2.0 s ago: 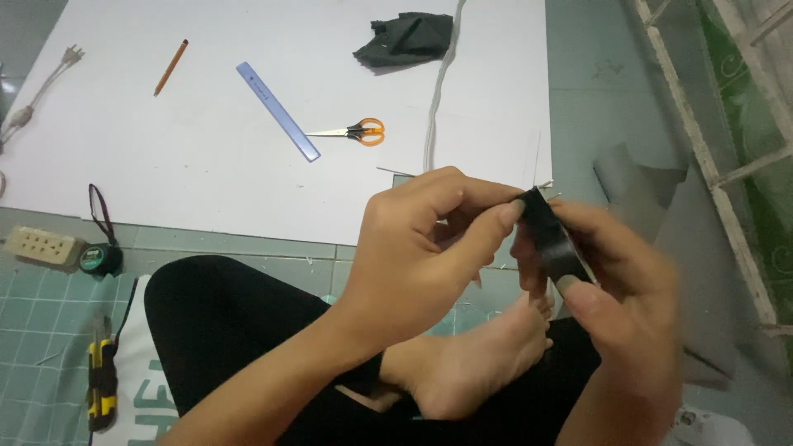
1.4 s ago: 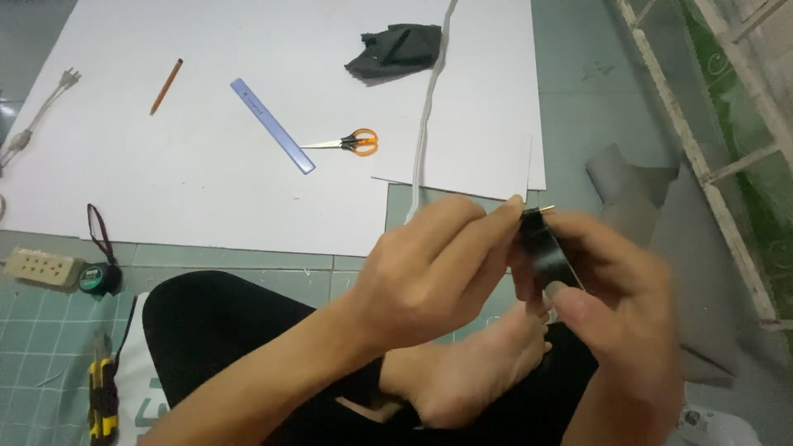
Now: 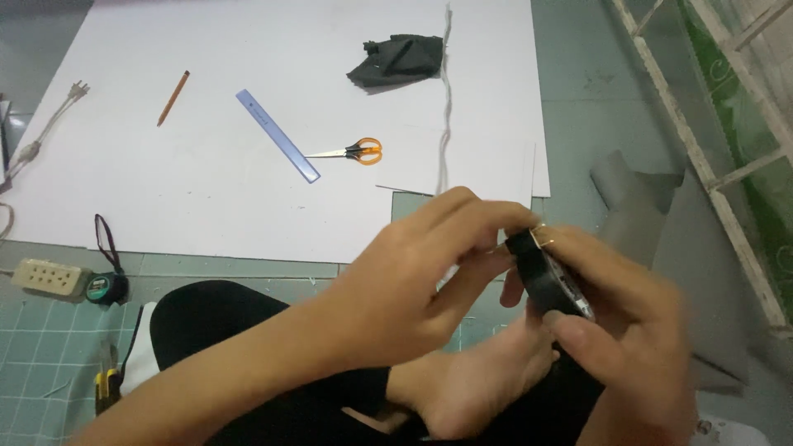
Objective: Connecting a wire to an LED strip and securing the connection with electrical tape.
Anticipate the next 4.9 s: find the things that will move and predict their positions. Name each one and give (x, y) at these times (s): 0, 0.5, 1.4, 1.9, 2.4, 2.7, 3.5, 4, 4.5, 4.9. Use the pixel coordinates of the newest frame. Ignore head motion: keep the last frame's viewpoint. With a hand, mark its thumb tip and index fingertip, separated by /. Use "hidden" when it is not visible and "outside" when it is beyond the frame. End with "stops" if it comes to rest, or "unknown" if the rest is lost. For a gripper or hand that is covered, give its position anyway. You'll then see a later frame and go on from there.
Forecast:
black electrical tape roll: (555, 285) (569, 270) (560, 269) (538, 246) (512, 252) (505, 261) (506, 261) (503, 266) (531, 279) (544, 271)
left hand: (488, 265)/(527, 228) (495, 262)/(531, 220) (494, 256)/(507, 236) (491, 235)/(502, 206) (472, 223)/(481, 214) (462, 219)/(468, 211) (462, 225)/(473, 205) (461, 246)/(480, 225) (480, 251)/(486, 213) (494, 243)/(511, 204)
right hand: (557, 333)/(539, 247) (584, 312)/(588, 198) (582, 314)/(586, 204) (552, 286)/(560, 181) (522, 303)/(542, 186) (509, 315)/(533, 189) (510, 316)/(541, 195) (502, 318)/(528, 200) (549, 333)/(544, 194) (562, 319)/(560, 184)

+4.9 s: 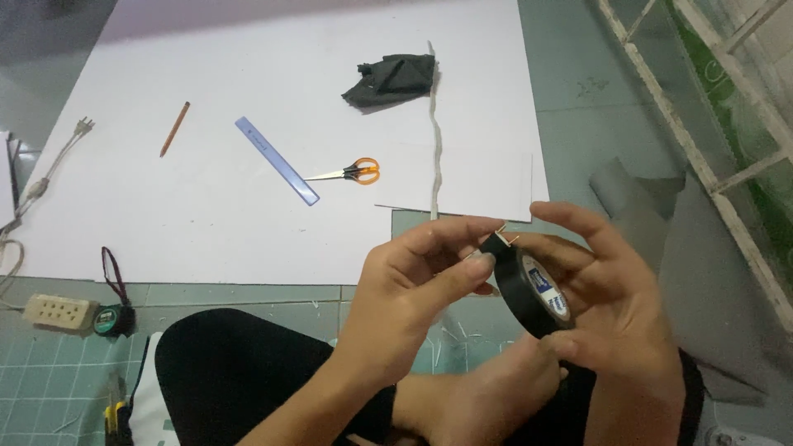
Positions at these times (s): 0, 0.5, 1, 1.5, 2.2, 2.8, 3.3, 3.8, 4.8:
black electrical tape roll: (534, 291) (535, 290) (526, 286) (528, 295) (494, 268) (486, 266) (493, 257) (498, 251) (539, 282)
left hand: (481, 266)/(498, 226) (485, 262)/(499, 247) (487, 251)/(494, 231) (488, 256)/(500, 229) (454, 224)/(463, 226) (460, 229)/(459, 216) (457, 238)/(466, 219) (461, 228)/(463, 218) (487, 251)/(490, 239)
right hand: (553, 340)/(546, 204) (554, 346)/(553, 204) (541, 344)/(556, 204) (542, 353)/(548, 213) (514, 322)/(518, 202) (476, 324)/(481, 267) (481, 299)/(482, 267) (496, 292)/(510, 258) (552, 329)/(563, 280)

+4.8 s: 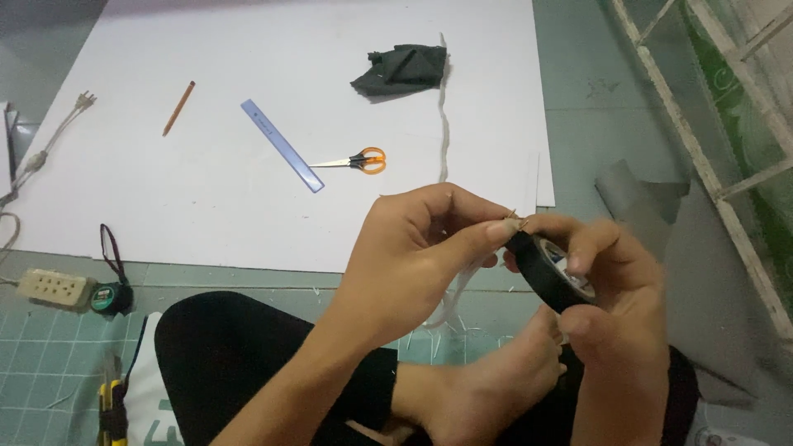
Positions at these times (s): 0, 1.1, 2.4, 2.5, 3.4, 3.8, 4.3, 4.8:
black electrical tape roll: (551, 273) (541, 268) (520, 288) (521, 291) (476, 278) (479, 282) (471, 281) (481, 293)
white LED strip: (445, 166) (483, 164) (408, 175) (404, 174) (401, 178) stops
left hand: (503, 239)/(505, 227) (518, 231)/(530, 217) (454, 255)/(484, 231) (453, 260)/(482, 231) (429, 240)/(450, 238) (434, 240)/(454, 245) (436, 242)/(445, 249) (437, 242)/(445, 246)
right hand: (565, 319)/(575, 272) (523, 320)/(566, 283) (507, 341)/(542, 215) (511, 337)/(541, 220) (461, 333)/(511, 222) (464, 335)/(511, 236) (463, 328)/(504, 256) (473, 342)/(511, 258)

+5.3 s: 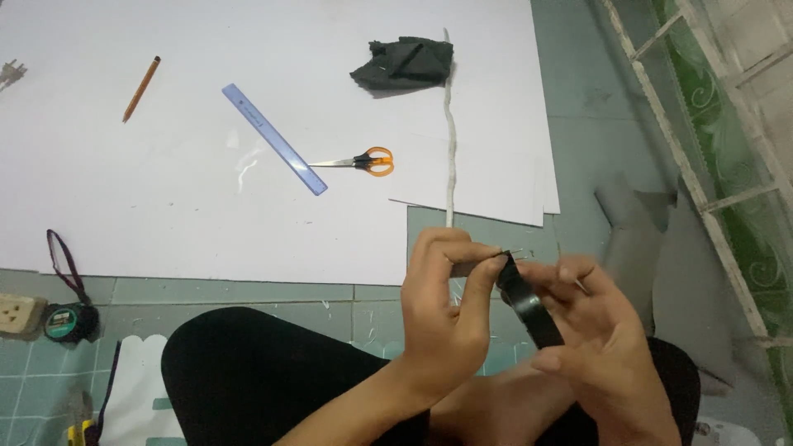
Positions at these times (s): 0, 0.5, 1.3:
black electrical tape roll: (533, 312) (536, 318) (399, 244)
left hand: (495, 263)/(492, 255) (504, 272)/(497, 262) (399, 219)/(397, 208)
right hand: (539, 360)/(565, 279) (548, 363)/(575, 291) (429, 281)/(429, 213)

